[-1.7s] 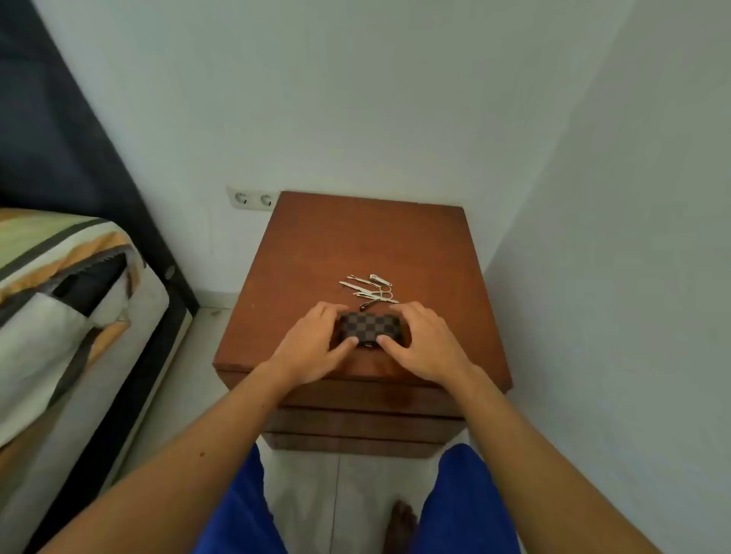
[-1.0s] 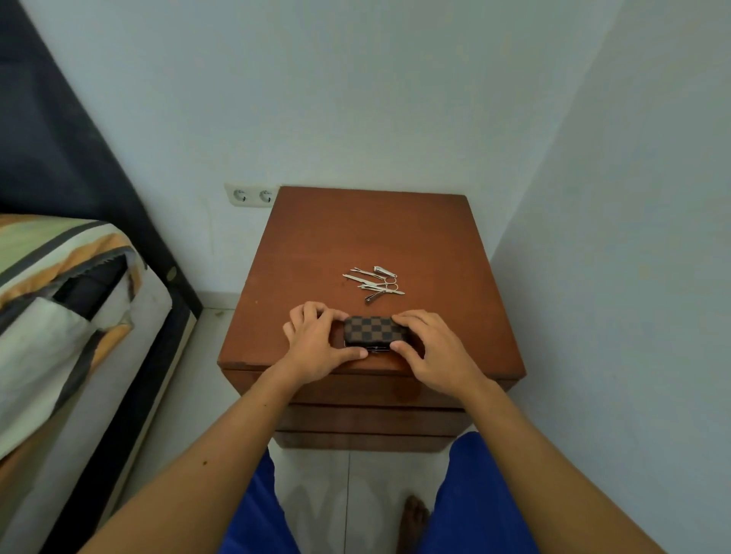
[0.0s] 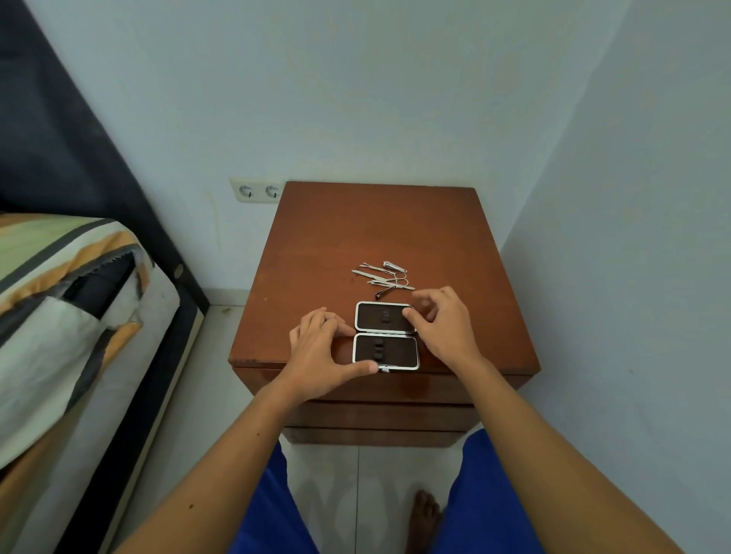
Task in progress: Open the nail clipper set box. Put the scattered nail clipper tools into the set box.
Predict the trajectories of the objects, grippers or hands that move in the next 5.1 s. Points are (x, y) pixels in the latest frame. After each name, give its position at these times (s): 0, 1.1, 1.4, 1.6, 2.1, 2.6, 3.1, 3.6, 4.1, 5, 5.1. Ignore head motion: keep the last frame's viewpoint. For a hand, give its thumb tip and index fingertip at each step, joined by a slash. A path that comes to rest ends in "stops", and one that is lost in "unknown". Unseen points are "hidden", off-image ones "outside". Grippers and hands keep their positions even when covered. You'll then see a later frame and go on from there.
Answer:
small silver nail clipper: (384, 292) (384, 292) (380, 290) (390, 284) (392, 320) (391, 333) stops
silver nail clipper: (394, 267) (394, 267) (394, 267) (394, 267) (394, 267) (394, 267) (389, 265) (401, 313) (406, 323) (405, 338) (405, 338)
left hand: (376, 362)/(356, 335) (353, 350)/(350, 348) (360, 348)/(349, 334) (366, 349)/(351, 311) (375, 357)/(357, 298) stops
right hand: (406, 310)/(411, 297) (395, 300)/(401, 296) (380, 287)/(381, 289) (390, 286)/(393, 289) (387, 315)/(392, 307) (396, 290)/(395, 287) (388, 265)/(387, 263) (399, 308)/(398, 299) (405, 321)/(404, 311) (386, 285)/(383, 280) (385, 286)/(384, 283)

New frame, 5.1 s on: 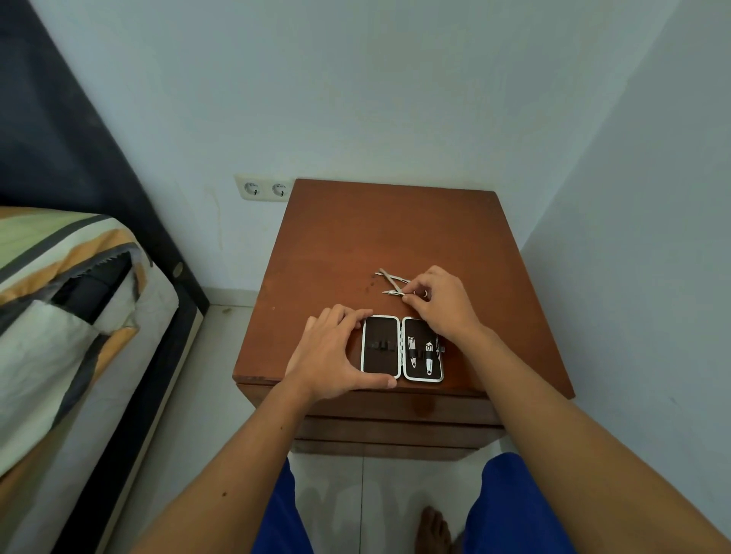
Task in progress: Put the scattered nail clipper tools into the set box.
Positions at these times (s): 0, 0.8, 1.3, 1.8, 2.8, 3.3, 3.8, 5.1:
slim pointed metal nail file: (392, 282) (403, 307) (383, 329) (382, 344) stops
flat silver tweezers: (405, 294) (405, 294) (405, 294) (405, 294) (399, 305) (397, 310) (394, 322) (391, 353)
right hand: (403, 297)/(402, 294) (396, 302)/(395, 286) (376, 322)/(381, 305) (378, 363)/(381, 316) (416, 290)/(416, 298) (395, 314)/(395, 290) (391, 329)/(392, 301) (413, 292)/(416, 279)

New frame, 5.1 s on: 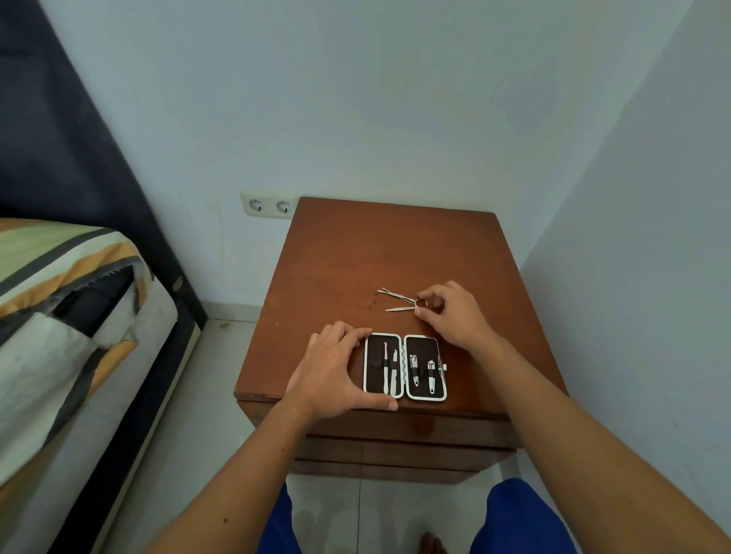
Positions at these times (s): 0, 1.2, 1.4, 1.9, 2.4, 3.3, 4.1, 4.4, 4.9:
small silver scissors: (410, 307) (397, 310) (387, 324) (378, 332) (421, 327) (422, 361) stops
left hand: (399, 403)/(372, 328) (383, 400)/(370, 329) (379, 402)/(370, 329) (380, 401)/(370, 329) (382, 399)/(370, 328) stops
right hand: (415, 310)/(418, 298) (409, 302)/(410, 296) (395, 317)/(394, 311) (381, 321)/(379, 316) (427, 316)/(426, 314) (417, 378)/(420, 335) (414, 377)/(405, 343) (415, 382)/(408, 351) (412, 302)/(411, 297)

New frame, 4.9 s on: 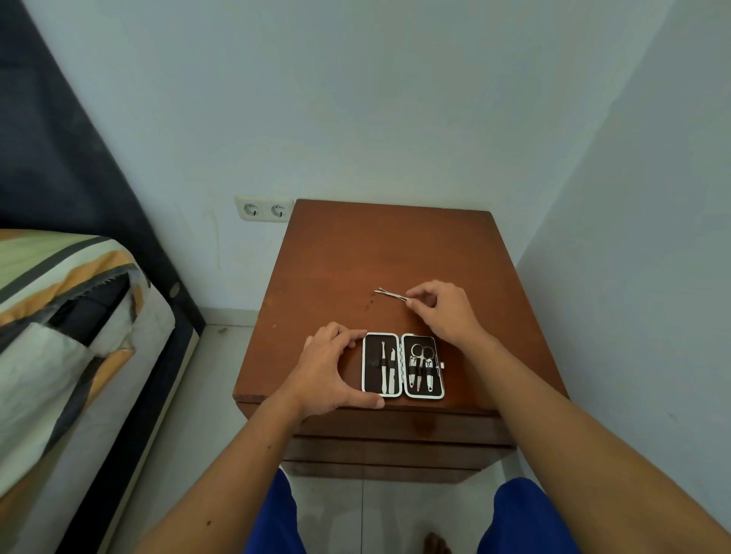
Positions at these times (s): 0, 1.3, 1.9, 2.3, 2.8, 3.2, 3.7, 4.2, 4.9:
metal cuticle pusher: (392, 295) (393, 314) (375, 344) (368, 349) (366, 358) stops
thin metal ear pick: hidden (388, 295) (388, 295) (388, 295) (388, 295) (388, 295) (387, 293) (378, 316) (368, 339)
right hand: (409, 302)/(408, 297) (404, 312)/(405, 307) (384, 322)/(384, 328) (369, 333)/(366, 326) (365, 363)/(366, 339) (367, 375)/(367, 345) (396, 294)/(396, 291) (390, 310)/(388, 316) (373, 337)/(367, 327)

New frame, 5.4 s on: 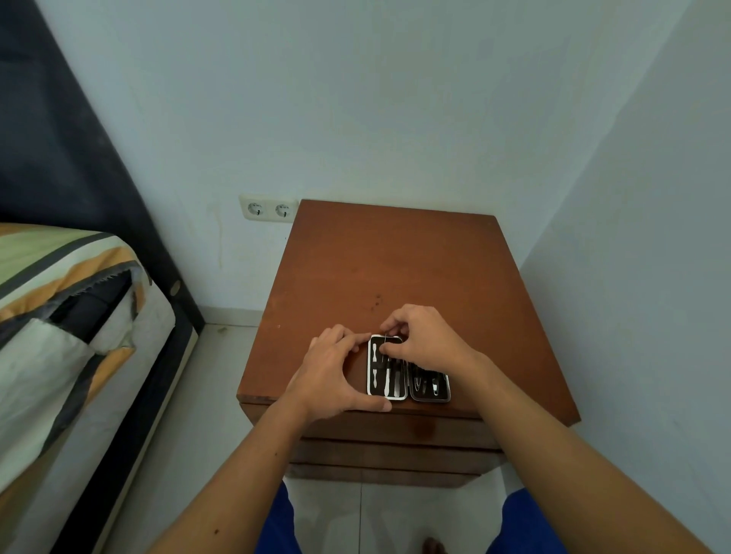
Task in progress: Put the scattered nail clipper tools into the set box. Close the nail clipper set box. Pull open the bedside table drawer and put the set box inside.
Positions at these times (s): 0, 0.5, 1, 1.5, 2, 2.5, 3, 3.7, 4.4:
thin metal ear pick: (384, 346) (383, 356) (381, 368) (413, 371) (413, 371) (413, 371) hidden hidden hidden
left hand: (393, 404)/(373, 332) (393, 403)/(373, 332) (392, 404)/(373, 332) (393, 404)/(371, 332) (379, 382)/(372, 346) (368, 351)/(370, 337) (363, 337)/(375, 331) (390, 385)/(379, 365) (323, 403)/(247, 363)
right hand: (381, 346)/(380, 329) (378, 359)/(380, 328) (379, 382)/(379, 344) (440, 348)/(433, 336) (446, 365)/(447, 356) (437, 387)/(445, 377) (445, 343)/(444, 341) (426, 387)/(425, 366) (499, 420)/(573, 384)

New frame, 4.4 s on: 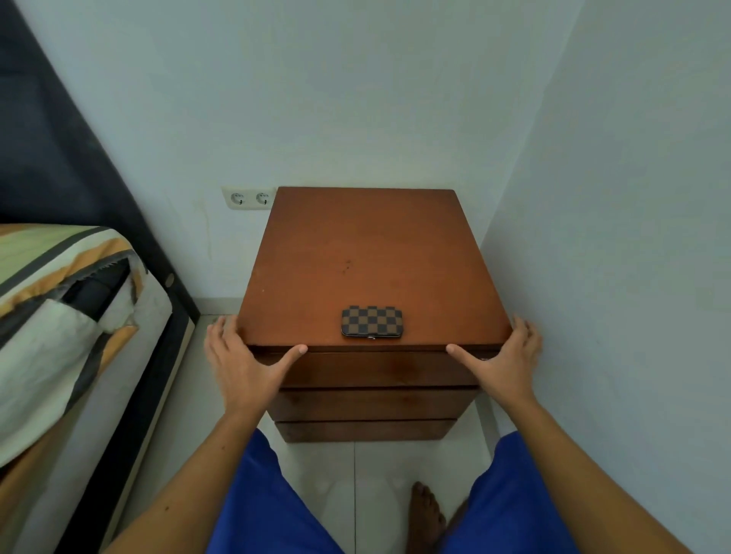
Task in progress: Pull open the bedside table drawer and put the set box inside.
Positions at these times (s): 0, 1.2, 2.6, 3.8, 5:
brown checkered manicure case: (372, 322) (372, 322) (368, 324) (362, 405) hidden
wooden bedside table drawer: (375, 368) (375, 422) (381, 453) (381, 453) (373, 381)
left hand: (303, 345)/(237, 319) (253, 419)/(218, 409) (337, 309)/(314, 282) stops
right hand: (448, 347)/(511, 317) (483, 414)/(529, 402) (375, 344)/(378, 301) (366, 423)/(361, 382) (371, 373)/(392, 336)

